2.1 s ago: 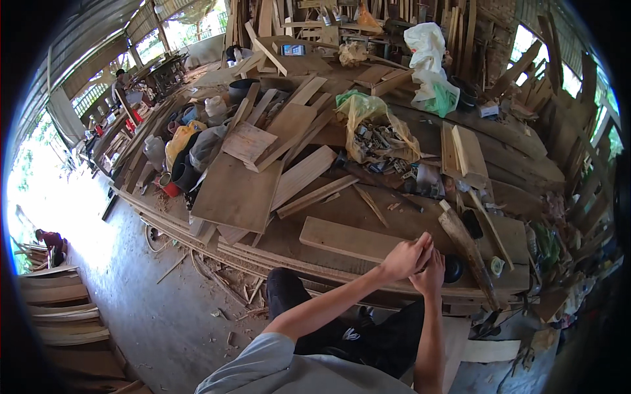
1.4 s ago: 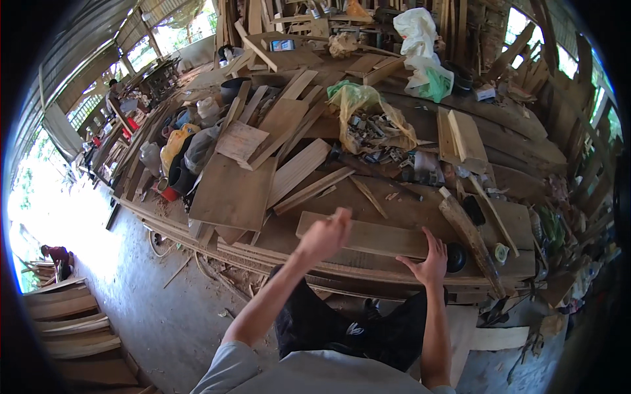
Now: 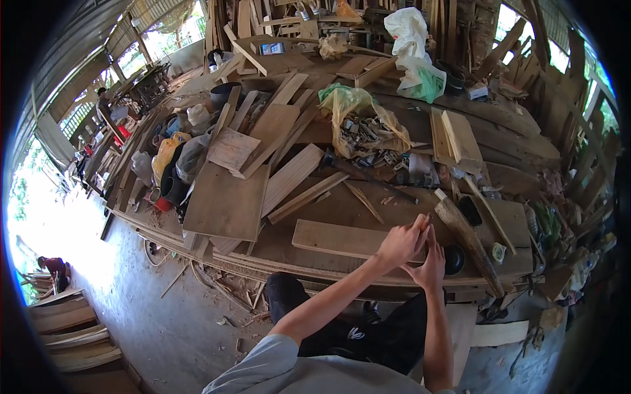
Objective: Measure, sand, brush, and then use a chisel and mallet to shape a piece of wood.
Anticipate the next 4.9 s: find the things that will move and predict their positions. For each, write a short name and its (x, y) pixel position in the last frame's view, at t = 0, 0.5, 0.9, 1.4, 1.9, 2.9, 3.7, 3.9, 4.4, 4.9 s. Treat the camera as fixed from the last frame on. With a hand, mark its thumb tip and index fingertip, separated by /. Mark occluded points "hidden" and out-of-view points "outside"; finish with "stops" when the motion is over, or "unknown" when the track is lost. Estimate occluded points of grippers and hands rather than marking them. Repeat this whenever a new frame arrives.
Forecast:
paintbrush with orange-brown handle: (421, 236) (304, 223) (394, 236) (351, 235) (360, 227) (315, 227) (308, 230) (313, 228) (404, 245) (305, 227)
left hand: (422, 230)/(419, 222) (309, 215)/(305, 213) (403, 233)/(399, 224) (351, 226)/(344, 226) (368, 225)/(361, 218) (326, 220)/(321, 220) (312, 221)/(309, 220) (329, 221)/(322, 217) (408, 242)/(402, 235) (320, 219)/(316, 216)

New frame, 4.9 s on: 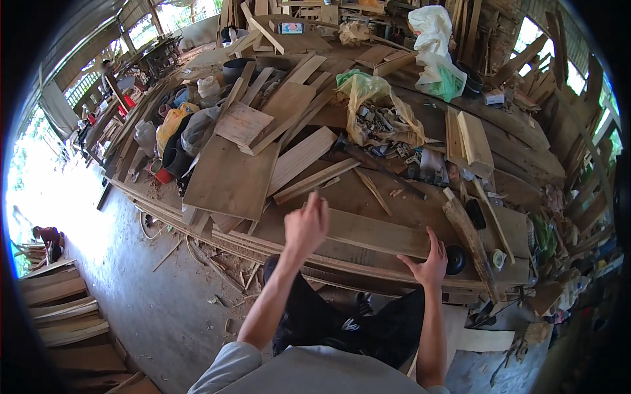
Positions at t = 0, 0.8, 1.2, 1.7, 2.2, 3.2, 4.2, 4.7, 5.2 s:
short rectangular wooden plank: (364, 231) (362, 232) (360, 230) (367, 219) (366, 229) stops
paintbrush with orange-brown handle: (314, 211) (300, 213) (302, 184) (307, 191) stops
wooden-handled chisel: (377, 166) (377, 166) (377, 166) (377, 166) (377, 166) (377, 166) (384, 170) (409, 148) (400, 175)
thin split wooden stick: (373, 191) (373, 191) (373, 191) (373, 191) (373, 191) (374, 214) (371, 221) (380, 225) (376, 222)
left hand: (325, 204)/(321, 201) (294, 201)/(296, 203) (297, 193)/(295, 190) (319, 200)/(306, 198) (310, 241)/(305, 236) (365, 214)/(358, 183) (354, 226)/(355, 216) stops
right hand: (399, 256)/(428, 228) (398, 256)/(427, 228) (397, 256)/(426, 227) (417, 223)/(433, 211) (412, 266)/(427, 252) (389, 218)/(392, 212) (365, 177)/(367, 163) (393, 138)/(397, 132) (385, 156)/(391, 157)

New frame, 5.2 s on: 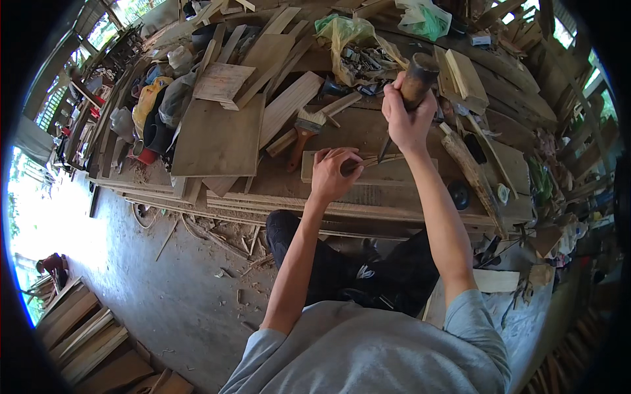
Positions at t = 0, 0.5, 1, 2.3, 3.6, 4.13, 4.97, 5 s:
wooden-handled chisel: (406, 102) (393, 106) (385, 110) (379, 107) (395, 108) (401, 113) (394, 100) (394, 102)
wooden club mallet: (475, 177) (475, 177) (475, 177) (475, 177) (522, 106) (467, 84) (446, 50) (446, 42)
thin split wooden stick: (379, 161) (378, 160) (378, 164) (391, 162) stops
left hand: (361, 168)/(359, 160) (360, 167)/(360, 162) (361, 167)/(360, 163) (397, 64)/(384, 76) (415, 92)/(406, 91) (421, 102)/(415, 95) (417, 82)/(408, 89) (417, 85)/(408, 91)
right hand: (386, 86)/(392, 87) (371, 93)/(377, 92) (359, 98)/(366, 99) (389, 150)/(410, 115) (516, 142)/(524, 128) (477, 122)/(473, 59) (463, 64)/(461, 9) (460, 65)/(455, 11)

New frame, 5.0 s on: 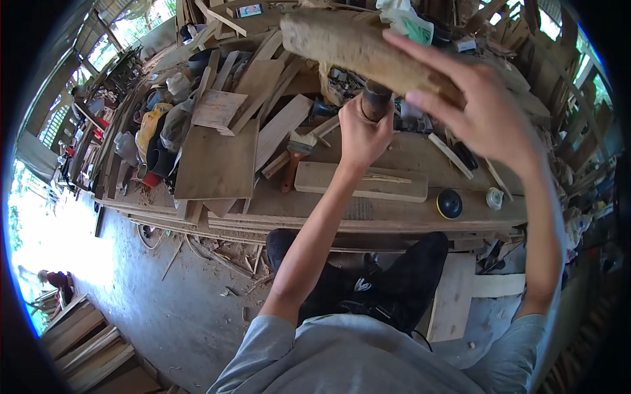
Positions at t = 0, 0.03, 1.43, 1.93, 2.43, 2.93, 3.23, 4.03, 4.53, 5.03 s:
wooden club mallet: (404, 71) (406, 63) (477, 58) (426, 99) (422, 84) (470, 76) (457, 60) (451, 93) (477, 87) (488, 69)
right hand: (425, 81)/(420, 25) (424, 82)/(417, 28) (457, 98)/(463, 42) (441, 115)/(438, 58) (442, 109)/(446, 40) (464, 84)/(471, 35) (471, 94)/(473, 31) (469, 123)/(466, 65) (495, 126)/(497, 65) (509, 110)/(507, 56)

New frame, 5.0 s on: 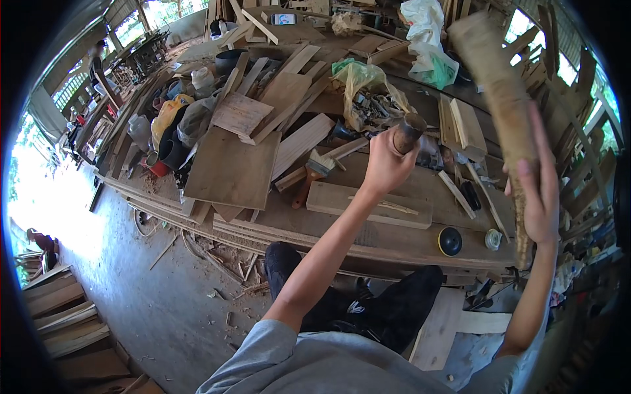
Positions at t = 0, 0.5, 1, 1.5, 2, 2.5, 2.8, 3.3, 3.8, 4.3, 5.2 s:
wooden-handled chisel: (398, 150) (393, 152) (369, 153) (361, 143) (379, 146) (322, 130) (338, 142) (363, 142) (372, 139) (385, 147) (390, 151)
wooden club mallet: (511, 123) (452, 215) (406, 245) (405, 244) (404, 218) (385, 224) (386, 225) (387, 223) (394, 222) (476, 106) (502, 88)
left hand: (417, 136)/(406, 146) (413, 146)/(404, 151) (395, 139)/(386, 154) (383, 117)/(377, 131) (403, 134)/(393, 148) (332, 91)/(329, 108) (362, 114)/(352, 126) (385, 124)/(377, 144) (397, 125)/(384, 143) (405, 135)/(394, 148) (411, 141)/(401, 147)
right hand: (522, 161)/(528, 111) (446, 228)/(468, 194) (401, 254)/(416, 224) (400, 255)/(415, 225) (395, 226)/(421, 198) (377, 225)/(391, 191) (379, 225)/(392, 191) (379, 226)/(392, 192) (385, 216)/(398, 182) (481, 128)/(481, 81) (485, 131)/(495, 80)

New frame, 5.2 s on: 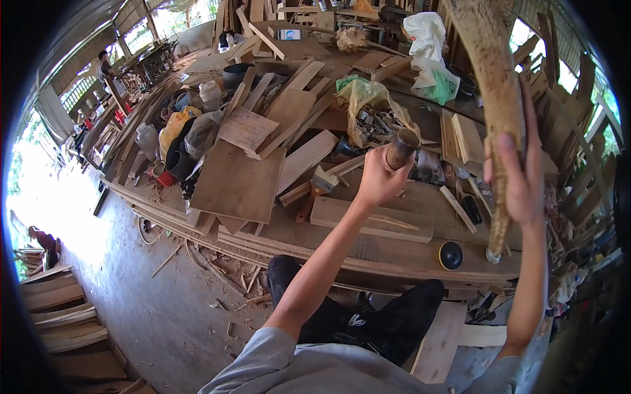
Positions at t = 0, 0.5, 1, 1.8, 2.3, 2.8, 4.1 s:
wooden-handled chisel: (392, 166) (393, 166) (391, 164) (394, 170) (393, 169) (394, 169) (346, 154)
wooden club mallet: (501, 103) (499, 111) (521, 102) (467, 128) (473, 127) (461, 133) (408, 266)
left hand: (414, 157)/(403, 163) (414, 155)/(403, 164) (413, 155)/(402, 162) (413, 160)/(402, 167) (412, 161)/(402, 166) (412, 160)/(402, 166) (362, 125)/(356, 136)
right hand: (484, 147)/(494, 96) (474, 148)/(488, 90) (504, 126)/(511, 87) (462, 160)/(475, 95) (476, 156)/(489, 95) (458, 170)/(469, 104) (399, 275)/(418, 245)

